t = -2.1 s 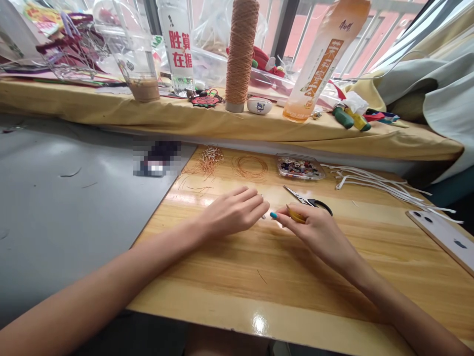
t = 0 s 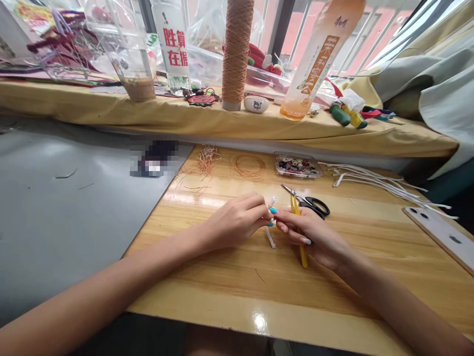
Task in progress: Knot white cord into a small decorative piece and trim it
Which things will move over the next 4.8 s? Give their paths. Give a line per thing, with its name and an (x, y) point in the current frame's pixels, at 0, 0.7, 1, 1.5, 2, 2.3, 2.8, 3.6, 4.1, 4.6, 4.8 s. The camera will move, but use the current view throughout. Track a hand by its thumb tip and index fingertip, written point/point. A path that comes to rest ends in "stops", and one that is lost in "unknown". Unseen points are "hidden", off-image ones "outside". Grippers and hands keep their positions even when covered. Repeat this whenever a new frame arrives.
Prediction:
short knotted white cord: (270, 222) (260, 218) (262, 221) (259, 217) (260, 215) (254, 218) (253, 216) (271, 219) (266, 209) stops
yellow tweezers: (300, 231) (297, 199) (304, 203) (284, 215) (282, 220) (282, 217) (282, 217) (287, 214) (291, 212) stops
left hand: (271, 220)/(269, 221) (249, 186)/(254, 187) (257, 209)/(265, 200) (256, 199)/(260, 197) (261, 197)/(257, 202) (260, 197)/(257, 201) (260, 197)/(264, 198) (266, 216)/(273, 214) (261, 206)/(268, 208) stops
right hand: (273, 209)/(284, 228) (286, 199)/(285, 199) (291, 200)/(283, 195) (280, 219)/(267, 211) (280, 218)/(266, 208) (279, 217)/(269, 208) (278, 219)/(267, 209) (284, 220)/(273, 215) (291, 214)/(281, 204) (291, 212)/(279, 200) (290, 212)/(278, 202)

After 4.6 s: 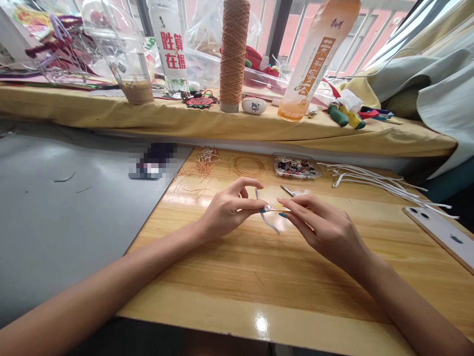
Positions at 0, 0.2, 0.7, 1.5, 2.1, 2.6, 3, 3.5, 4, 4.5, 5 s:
yellow tweezers: (288, 211) (288, 212) (282, 213) (281, 212) (292, 231) (297, 230) (296, 230) (292, 224) (295, 223) stops
left hand: (262, 208)/(269, 208) (263, 209)/(269, 210) (263, 210)/(273, 207) (264, 207)/(270, 208) (269, 206)/(271, 209) (266, 208)/(271, 202) (264, 209)/(270, 208) (263, 211)/(260, 214) (262, 212)/(270, 212) (266, 221)/(265, 220) (265, 218)/(270, 219)
right hand: (290, 213)/(278, 201) (289, 214)/(277, 204) (289, 217)/(280, 216) (286, 214)/(278, 212) (260, 223)/(251, 226) (269, 215)/(262, 219) (267, 217)/(259, 222) (264, 220)/(258, 227) (269, 219)/(259, 221) (269, 224)/(260, 231) (270, 224)/(263, 229)

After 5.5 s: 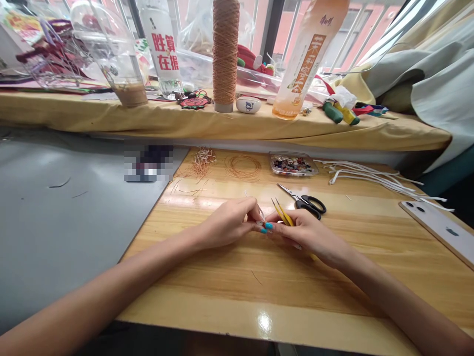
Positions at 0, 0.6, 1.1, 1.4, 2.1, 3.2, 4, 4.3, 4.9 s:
short knotted white cord: (264, 220) (270, 213) (271, 227) (270, 223) (267, 212) (266, 204) (266, 211) (261, 202) (260, 205)
yellow tweezers: (289, 222) (296, 216) (295, 219) (295, 220) (296, 224) (293, 214) (293, 211) (295, 212) (285, 212)
left hand: (260, 224)/(257, 223) (261, 219)/(269, 219) (262, 226)/(263, 224) (261, 221)/(264, 220) (263, 217)/(266, 215) (265, 213)/(267, 211) (261, 211)/(261, 217) (263, 205)/(263, 205) (263, 204)/(266, 201)
right hand: (263, 226)/(261, 231) (271, 221)/(268, 224) (271, 228)/(269, 235) (268, 225)/(273, 236) (266, 222)/(269, 230) (272, 214)/(277, 227) (277, 211)/(271, 210) (277, 212)/(271, 212) (276, 217)/(264, 204)

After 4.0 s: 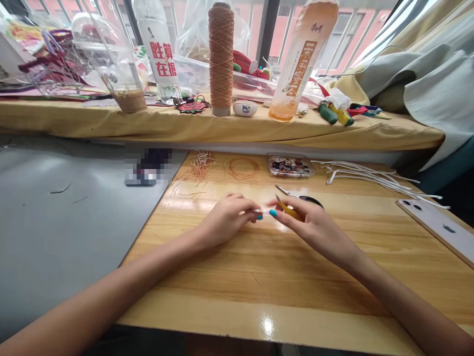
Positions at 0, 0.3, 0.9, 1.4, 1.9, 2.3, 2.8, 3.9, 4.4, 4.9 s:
short knotted white cord: (264, 213) (259, 203) (258, 206) (254, 206) (252, 208) (251, 209) (248, 207) (250, 211) (250, 211) (260, 217)
yellow tweezers: (290, 212) (292, 213) (282, 213) (279, 213) (280, 213) (280, 216) (278, 216) (278, 216) (278, 216) (285, 214)
left hand: (260, 212)/(260, 218) (261, 206)/(261, 207) (261, 205)/(263, 202) (257, 199)/(262, 198) (255, 201)/(259, 200) (255, 204)/(258, 203) (251, 201)/(251, 202) (254, 203)/(254, 207) (255, 200)/(257, 201) (261, 211)/(266, 214)
right hand: (274, 212)/(269, 211) (274, 212)/(269, 213) (274, 218)/(262, 205) (284, 216)/(269, 206) (287, 215)/(266, 203) (282, 220)/(263, 206) (282, 220)/(263, 206) (280, 219)/(258, 207) (278, 217)/(261, 209) (269, 215)/(268, 212)

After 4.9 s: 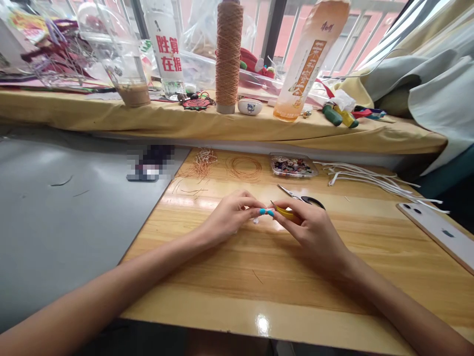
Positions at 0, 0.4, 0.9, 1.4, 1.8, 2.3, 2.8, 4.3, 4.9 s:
short knotted white cord: (262, 216) (268, 209) (269, 202) (268, 206) (270, 204) (268, 192) (274, 190) (268, 194) (255, 188)
yellow tweezers: (288, 214) (292, 207) (292, 196) (289, 199) (287, 195) (283, 188) hidden (285, 181) (274, 197)
left hand: (264, 210)/(268, 213) (264, 218)/(266, 212) (259, 217)/(262, 219) (261, 220)/(262, 214) (269, 228)/(267, 217) (264, 203)/(257, 205) (276, 212)/(271, 211) (277, 216)/(277, 211) (261, 197)/(260, 203)
right hand: (272, 214)/(270, 211) (278, 207)/(274, 207) (285, 197)/(279, 193) (286, 198)/(280, 195) (290, 193)/(283, 189) (284, 190)/(277, 184) (292, 183)/(284, 176) (283, 180)/(277, 176) (275, 200)/(267, 193)

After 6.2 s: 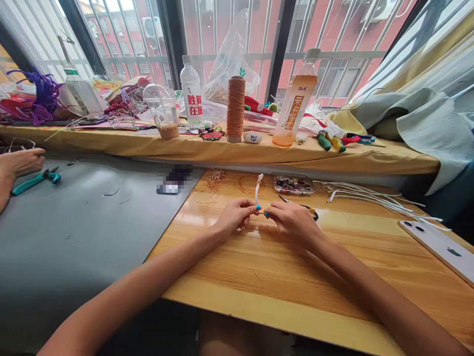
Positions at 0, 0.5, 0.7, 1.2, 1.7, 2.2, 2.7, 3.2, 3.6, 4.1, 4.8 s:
short knotted white cord: (257, 196) (268, 207) (268, 209) (261, 197) (260, 196) (263, 197) (263, 198) (260, 195) (262, 197) (263, 202) (265, 201)
yellow tweezers: (268, 214) (276, 220) (277, 219) (272, 218) (267, 211) (266, 211) hidden hidden hidden hidden hidden
left hand: (263, 207)/(259, 213) (267, 218)/(266, 218) (268, 217)/(265, 218) (261, 207)/(254, 212) (265, 207)/(262, 206) (263, 210)/(263, 208) (263, 208)/(260, 214) (257, 202)/(254, 211) (263, 206)/(263, 204) (262, 208)/(262, 208) (262, 212)/(264, 212)
right hand: (271, 213)/(265, 217) (271, 220)/(274, 229) (270, 221)/(278, 227) (264, 210)/(263, 216) (272, 212)/(264, 213) (272, 211)/(264, 211) (268, 215)/(263, 219) (260, 217)/(260, 207) (267, 218)/(259, 211) (270, 214)/(264, 212) (272, 215)/(263, 211)

